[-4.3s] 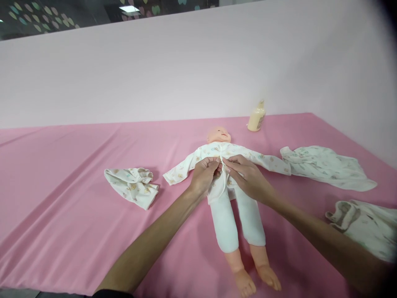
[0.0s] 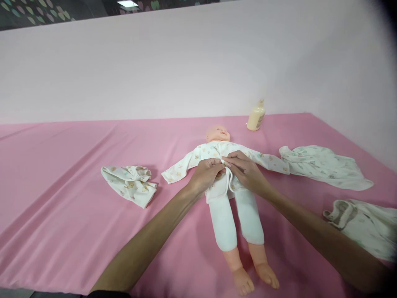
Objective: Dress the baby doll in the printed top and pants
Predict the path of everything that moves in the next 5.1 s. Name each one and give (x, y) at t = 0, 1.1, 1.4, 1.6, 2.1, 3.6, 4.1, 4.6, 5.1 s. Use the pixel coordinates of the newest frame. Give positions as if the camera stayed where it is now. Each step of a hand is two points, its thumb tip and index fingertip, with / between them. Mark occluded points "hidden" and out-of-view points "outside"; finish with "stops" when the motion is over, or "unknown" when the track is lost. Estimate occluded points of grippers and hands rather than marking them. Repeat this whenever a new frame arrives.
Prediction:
white printed baby pants: (131, 184) (131, 184) (131, 184) (131, 184) (131, 184) (131, 184) (131, 184) (131, 184) (124, 189)
left hand: (226, 166)/(224, 172) (227, 168)/(226, 171) (229, 169)/(227, 172) (228, 169)/(225, 172) (229, 167)/(225, 169) (221, 172)/(219, 179) (218, 176)/(214, 178) (173, 180)/(171, 178) (137, 192)/(136, 182)
right hand: (229, 165)/(219, 160) (229, 163)/(227, 166) (230, 163)/(228, 167) (230, 164)/(227, 166) (231, 165)/(223, 164) (228, 187)/(224, 172) (226, 188)/(213, 174) (225, 188)/(214, 177) (226, 189)/(215, 178)

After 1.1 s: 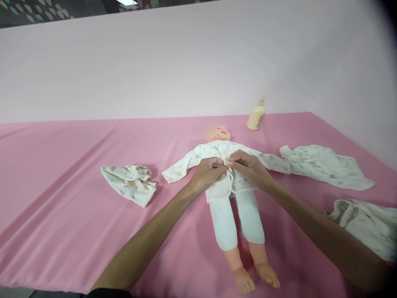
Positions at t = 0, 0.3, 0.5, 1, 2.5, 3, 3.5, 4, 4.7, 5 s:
left hand: (228, 168)/(227, 170) (230, 169)/(227, 171) (229, 168)/(225, 171) (230, 166)/(226, 169) (221, 171)/(219, 178) (218, 175)/(215, 178) (173, 179)/(171, 178) (137, 191)/(136, 181) (122, 164)/(117, 155) (160, 156)/(158, 135)
right hand: (230, 163)/(227, 165) (230, 162)/(229, 166) (230, 163)/(228, 165) (232, 164)/(224, 163) (228, 186)/(224, 172) (227, 187)/(214, 173) (226, 188)/(214, 176) (227, 189)/(216, 178) (217, 200)/(212, 165) (213, 179)/(208, 178)

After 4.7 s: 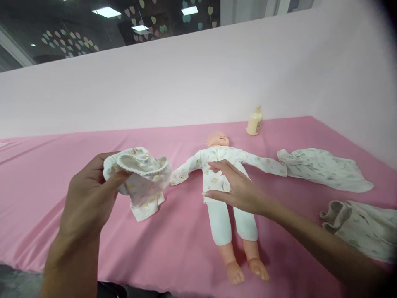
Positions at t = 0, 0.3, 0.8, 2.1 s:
white printed baby pants: (141, 178) hidden (192, 186) (169, 202)
left hand: (133, 166)/(129, 159) (159, 158)/(158, 143) (162, 118)/(156, 128) unknown
right hand: (207, 195)/(205, 166) (197, 174)/(196, 175) (247, 119)/(234, 128) (310, 124)/(295, 99)

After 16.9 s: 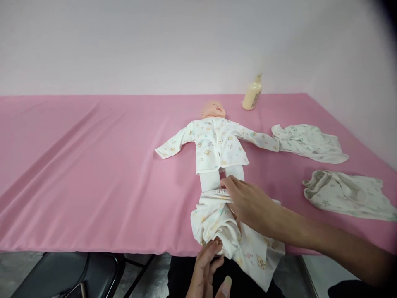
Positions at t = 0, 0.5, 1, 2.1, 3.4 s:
white printed baby pants: (233, 232) (232, 236) (229, 235) (231, 229) (233, 224)
right hand: (238, 201)/(227, 200) (226, 221)/(224, 210) (230, 238)/(215, 204) (230, 209)/(225, 203) (258, 237)/(261, 235)

